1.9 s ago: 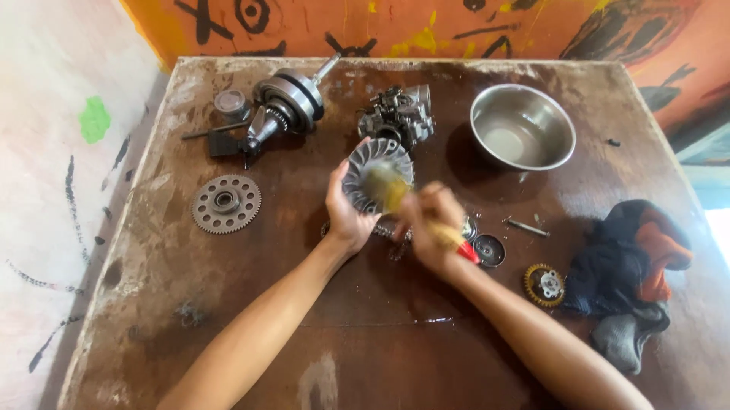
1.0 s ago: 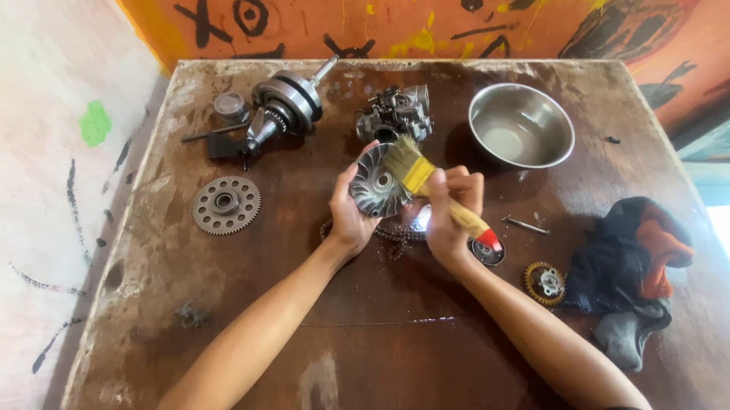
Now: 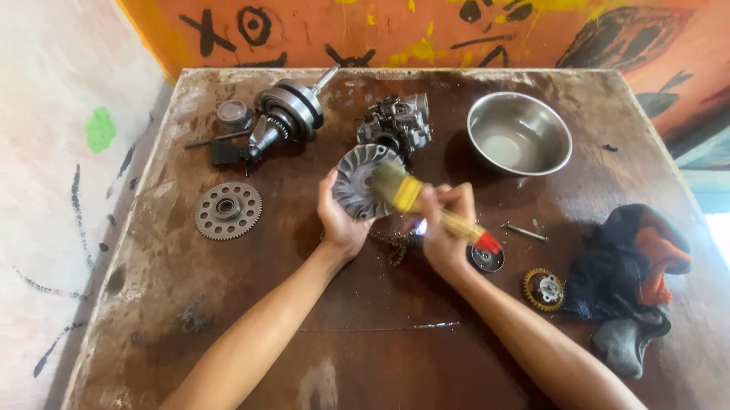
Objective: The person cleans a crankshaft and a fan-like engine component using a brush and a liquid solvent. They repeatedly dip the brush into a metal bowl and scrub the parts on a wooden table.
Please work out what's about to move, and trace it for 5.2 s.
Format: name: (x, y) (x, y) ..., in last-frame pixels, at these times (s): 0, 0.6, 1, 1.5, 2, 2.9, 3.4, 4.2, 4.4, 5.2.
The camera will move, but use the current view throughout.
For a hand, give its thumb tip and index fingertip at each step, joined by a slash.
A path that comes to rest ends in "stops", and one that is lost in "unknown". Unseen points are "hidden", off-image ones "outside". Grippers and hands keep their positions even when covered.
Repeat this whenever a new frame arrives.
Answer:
round finned metal fan pulley: (368, 182) (372, 179) (374, 181) (369, 183) (365, 180) (387, 191) (384, 189) (381, 183) (375, 182) (372, 179)
wooden paintbrush with red tip: (436, 211) (437, 206) (440, 204) (433, 215) (433, 222) (558, 128) (442, 189) (440, 193) (437, 198) (449, 191)
left hand: (331, 171)/(364, 159) (335, 169)/(373, 162) (337, 169)/(372, 159) (331, 174)/(368, 163) (326, 171)/(363, 159) (351, 169)/(388, 157) (349, 166)/(386, 153) (346, 167)/(375, 146) (338, 169)/(366, 145) (335, 169)/(359, 139)
right hand: (415, 199)/(430, 202) (429, 186)/(439, 195) (425, 189)/(437, 198) (420, 197)/(435, 202) (424, 200)/(436, 207) (548, 113)/(557, 122) (419, 171)/(433, 181) (411, 188)/(424, 193) (412, 189)/(428, 195) (415, 182)/(426, 191)

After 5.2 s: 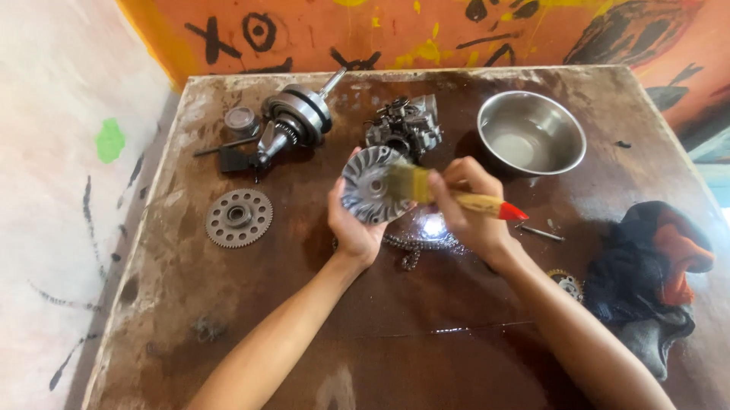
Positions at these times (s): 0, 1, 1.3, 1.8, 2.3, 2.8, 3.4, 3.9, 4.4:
round finned metal fan pulley: (378, 184) (375, 188) (378, 186) (384, 192) (389, 194) (392, 199) (396, 195) (385, 187) (376, 188)
wooden paintbrush with red tip: (455, 196) (435, 220) (444, 204) (440, 216) (445, 218) (456, 205) (435, 220) (434, 222) (442, 216)
left hand: (340, 175)/(363, 144) (337, 176)/(361, 148) (340, 174)/(369, 147) (349, 177)/(376, 150) (356, 177)/(384, 152) (364, 177)/(400, 166) (359, 173)/(386, 152) (349, 178)/(369, 148) (339, 179)/(360, 147)
right hand: (421, 187)/(432, 196) (418, 203)/(429, 211) (417, 194)/(432, 202) (425, 194)/(437, 201) (428, 194)/(439, 202) (439, 188)/(452, 196) (426, 204)/(438, 209) (421, 204)/(432, 211) (432, 199)/(441, 205)

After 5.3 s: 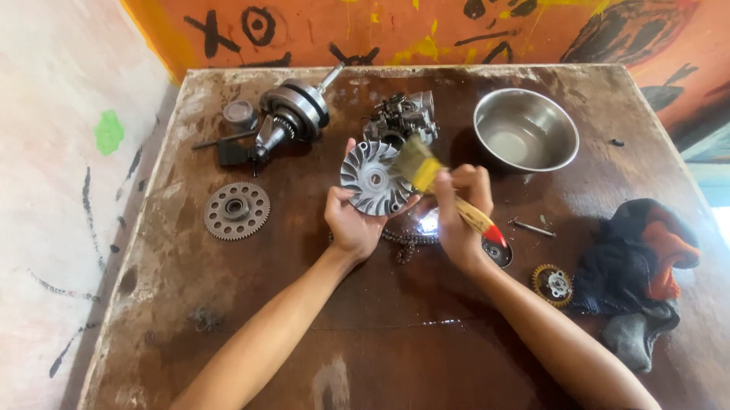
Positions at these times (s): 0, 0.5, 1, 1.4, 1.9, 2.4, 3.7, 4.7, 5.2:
wooden paintbrush with red tip: (451, 196) (443, 189) (448, 190) (452, 191) (447, 196) (554, 128) (440, 195) stops
left hand: (351, 186)/(355, 140) (366, 191)/(361, 138) (358, 191)/(365, 143) (366, 196)/(370, 146) (349, 173)/(369, 146) (359, 191)/(365, 144) (348, 181)/(368, 142) (346, 181)/(363, 139) (364, 189)/(355, 138)
right hand: (440, 176)/(450, 186) (434, 173)/(446, 180) (443, 171)/(455, 177) (435, 175)/(446, 183) (428, 181)/(439, 186) (543, 112)/(557, 121) (413, 192)/(425, 194) (436, 176)/(449, 184) (438, 175)/(451, 180)

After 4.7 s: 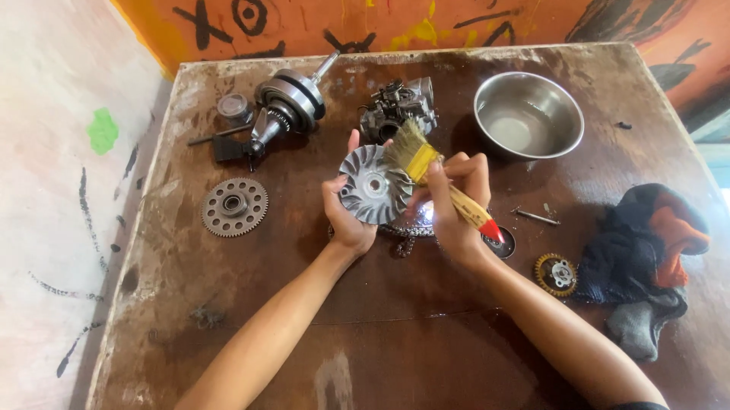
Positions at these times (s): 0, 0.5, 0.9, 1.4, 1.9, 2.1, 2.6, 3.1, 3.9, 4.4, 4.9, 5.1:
round finned metal fan pulley: (375, 184) (378, 174) (378, 176) (377, 180) (382, 175) (382, 174) (381, 174) (383, 169) (382, 171) (379, 174) (383, 180) (385, 174)
wooden paintbrush with red tip: (445, 186) (441, 186) (437, 196) (445, 187) (451, 185) (455, 183) (453, 181) (453, 183) (433, 198) (433, 202) (438, 198) (437, 196)
left hand: (340, 176)/(357, 132) (359, 184)/(348, 131) (342, 164)/(364, 132) (351, 180)/(365, 133) (358, 188)/(360, 133) (357, 185)/(359, 134) (350, 177)/(354, 133) (361, 185)/(353, 131) (346, 167)/(362, 133) (345, 174)/(359, 138) (357, 183)/(369, 138) (360, 184)/(368, 139)
right hand: (431, 169)/(445, 176) (434, 167)/(447, 172) (412, 185)/(426, 188) (422, 175)/(436, 180) (438, 168)/(448, 176) (433, 169)/(446, 174) (437, 162)/(450, 167) (443, 165)/(453, 169) (429, 175)/(440, 181) (415, 183)/(430, 184) (428, 176)/(442, 181) (434, 174)/(446, 178)

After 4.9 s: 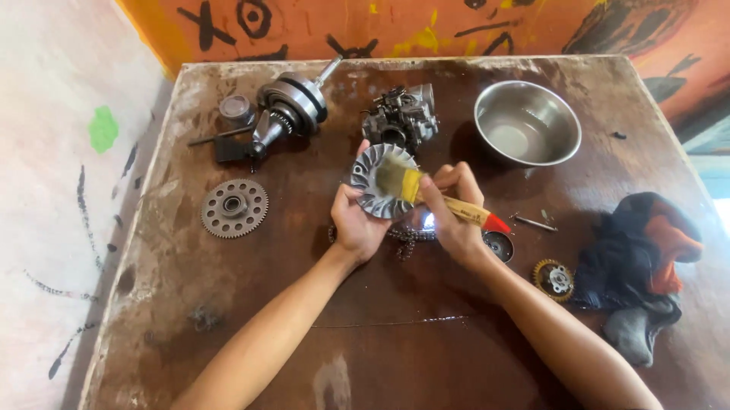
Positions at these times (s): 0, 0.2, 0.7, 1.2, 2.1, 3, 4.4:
wooden paintbrush with red tip: (440, 200) (439, 199) (432, 206) (446, 195) (564, 125) (448, 201) (443, 207)
left hand: (359, 184)/(371, 139) (362, 185)/(371, 140) (350, 172)/(365, 143) (356, 178)/(367, 137) (365, 172)/(384, 141) (364, 183)/(370, 135) (355, 171)/(391, 150)
right hand: (431, 178)/(444, 183) (436, 176)/(448, 181) (423, 186)/(436, 188) (420, 179)/(436, 187) (547, 112)/(564, 119) (421, 185)/(438, 193) (435, 185)/(449, 187)

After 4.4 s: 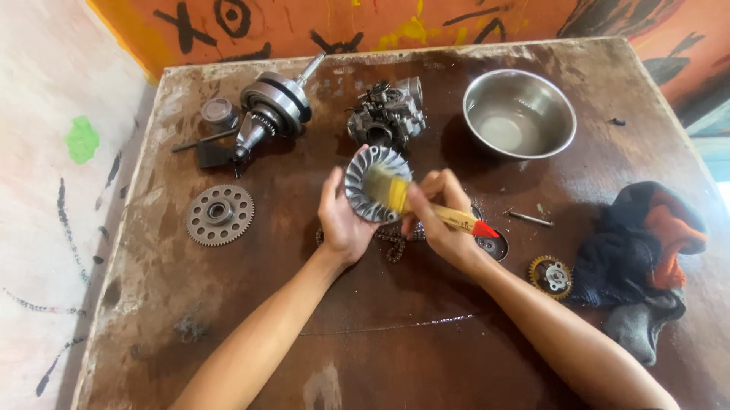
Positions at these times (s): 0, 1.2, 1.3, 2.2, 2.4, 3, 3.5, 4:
round finned metal fan pulley: (379, 184) (377, 187) (375, 186) (382, 178) (380, 177) (381, 175) (377, 175) (304, 195)
wooden paintbrush with red tip: (430, 208) (435, 200) (441, 206) (440, 195) (439, 196) (433, 205) (443, 196) (403, 190)
left hand: (339, 174)/(377, 151) (357, 187)/(356, 143) (359, 188)/(366, 150) (353, 178)/(361, 138) (356, 185)/(362, 139) (361, 183)/(361, 146) (354, 166)/(360, 145) (275, 174)/(273, 160)
right hand: (421, 186)/(436, 187) (436, 177)/(447, 182) (417, 192)/(430, 198) (439, 175)/(449, 180) (437, 171)/(446, 183) (415, 186)/(428, 193) (423, 183)/(435, 193) (358, 162)/(370, 170)

